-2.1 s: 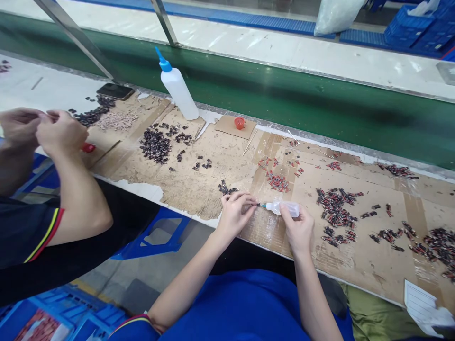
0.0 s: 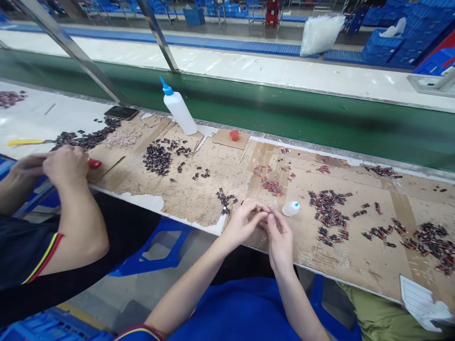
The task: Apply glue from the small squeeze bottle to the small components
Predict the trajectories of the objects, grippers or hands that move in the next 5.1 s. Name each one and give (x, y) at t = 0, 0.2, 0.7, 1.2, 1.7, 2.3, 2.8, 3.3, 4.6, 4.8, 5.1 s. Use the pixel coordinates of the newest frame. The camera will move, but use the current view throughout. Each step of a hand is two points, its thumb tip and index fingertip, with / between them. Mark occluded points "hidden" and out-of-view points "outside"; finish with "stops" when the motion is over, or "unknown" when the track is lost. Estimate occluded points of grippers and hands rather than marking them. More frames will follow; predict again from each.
small clear glue bottle with blue tip: (291, 208) (291, 208) (291, 208) (291, 208) (291, 208) (291, 208) (291, 208) (291, 208) (287, 211) (283, 212) (280, 212)
small black component: (266, 216) (263, 218) (257, 211) (260, 215) (258, 214) (261, 219) (256, 218) (289, 225) hidden hidden hidden
tiny red piece: (269, 211) (267, 214) (264, 212) (261, 214) (260, 213) (263, 218) (257, 217) (289, 225) hidden hidden hidden
left hand: (264, 210)/(268, 213) (260, 214)/(266, 213) (252, 211)/(258, 212) (257, 216)/(261, 217) (254, 216)/(257, 210) (256, 222)/(263, 219) (250, 223)/(249, 207) (265, 233)/(264, 206) (251, 209)/(258, 206) stops
right hand: (268, 215)/(265, 209) (266, 215)/(263, 214) (266, 214)/(265, 212) (262, 215)/(262, 213) (260, 216)/(259, 214) (265, 220)/(260, 216) (260, 225)/(255, 216) (295, 229)/(291, 225) (287, 207)/(290, 221) (281, 208)/(280, 215) (277, 209)/(275, 214)

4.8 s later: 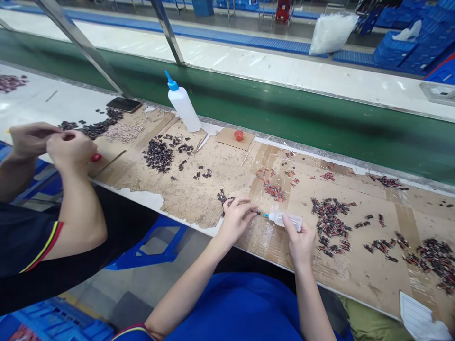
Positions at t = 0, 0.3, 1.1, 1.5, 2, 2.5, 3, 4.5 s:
small clear glue bottle with blue tip: (285, 221) (282, 220) (281, 220) (283, 221) (296, 220) (293, 222) stops
tiny red piece: hidden hidden hidden hidden hidden hidden (266, 224) (260, 216)
left hand: (253, 214)/(258, 210) (254, 213)/(258, 210) (253, 214)/(257, 212) (253, 213)/(257, 212) (256, 209)/(259, 207) (274, 200)/(278, 204) (265, 221)/(264, 223) (256, 218)/(259, 218)
right hand: (283, 216)/(281, 223) (278, 216)/(277, 221) (279, 215)/(277, 219) (281, 215)/(278, 222) (287, 222)/(302, 219) (295, 243)/(315, 248) (268, 231)/(274, 222) (262, 219)/(260, 217)

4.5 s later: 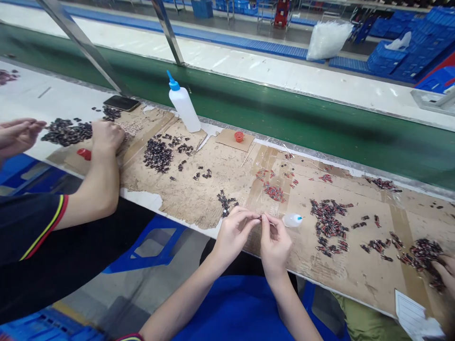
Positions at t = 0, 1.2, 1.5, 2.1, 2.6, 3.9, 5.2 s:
left hand: (257, 219)/(260, 218) (236, 202)/(241, 202) (235, 205)/(236, 207) (253, 216)/(254, 220) (257, 220)/(261, 215) (258, 217)/(260, 216) (264, 191)/(266, 193)
right hand: (263, 219)/(260, 218) (337, 238)/(338, 236) (283, 233)/(302, 219) (299, 229)/(292, 220) (293, 217)/(292, 228) (285, 216)/(281, 221) (291, 234)/(319, 234)

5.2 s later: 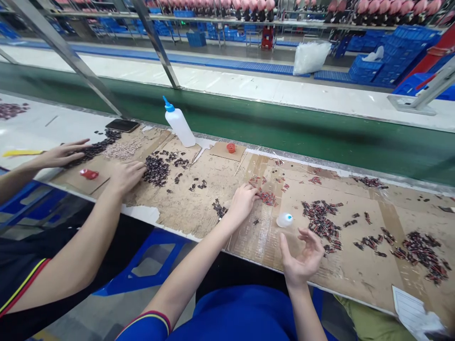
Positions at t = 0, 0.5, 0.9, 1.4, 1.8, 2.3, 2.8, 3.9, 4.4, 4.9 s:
small clear glue bottle with blue tip: (285, 220) (285, 220) (285, 220) (285, 220) (285, 220) (285, 220) (285, 220) (285, 220) (291, 217) (297, 215)
left hand: (257, 196)/(259, 198) (255, 215)/(258, 217) (251, 221)/(254, 223) (251, 221)/(255, 223) (252, 224)/(254, 224) (252, 226)/(255, 224) (249, 228)/(252, 226) (228, 207)/(232, 208) (257, 212)/(259, 210) (255, 219)/(258, 216)
right hand: (282, 234)/(307, 231) (261, 226)/(259, 220) (262, 226)/(260, 225) (260, 222)/(258, 223) (256, 222)/(257, 225) (257, 224)/(258, 223) (257, 228)/(254, 226) (290, 226)/(302, 214) unknown

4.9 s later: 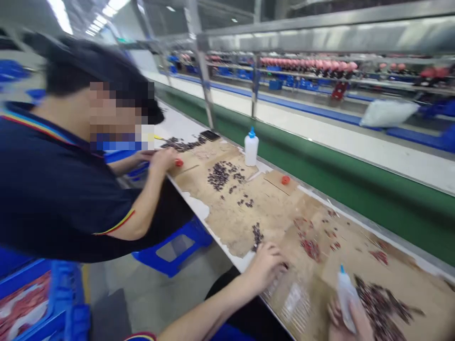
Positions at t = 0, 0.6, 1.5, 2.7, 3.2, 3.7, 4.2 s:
small clear glue bottle with blue tip: (348, 298) (315, 292) (315, 293) (336, 304) stops
left hand: (287, 271)/(291, 269) (280, 272)/(285, 273) (281, 270)/(284, 274) (298, 245)/(300, 250) (287, 274)/(293, 282) (285, 268)/(288, 274) (291, 272)/(293, 278)
right hand: (342, 292)/(332, 292) (314, 284)/(308, 288) (314, 283)/(308, 287) (322, 316)/outside (293, 282)/(290, 279) (296, 278)/(291, 281) (296, 278)/(294, 279)

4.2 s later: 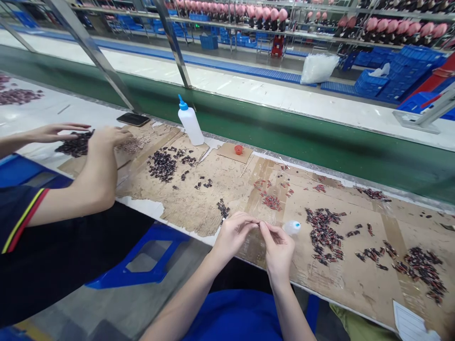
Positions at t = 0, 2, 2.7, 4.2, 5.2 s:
left hand: (257, 222)/(260, 226) (252, 228)/(257, 227) (219, 197)/(227, 196) (259, 228)/(260, 225) (255, 227)/(260, 226)
right hand: (261, 225)/(261, 226) (258, 231)/(253, 230) (281, 232)/(291, 219) (295, 226)/(295, 226) (283, 224)/(281, 229)

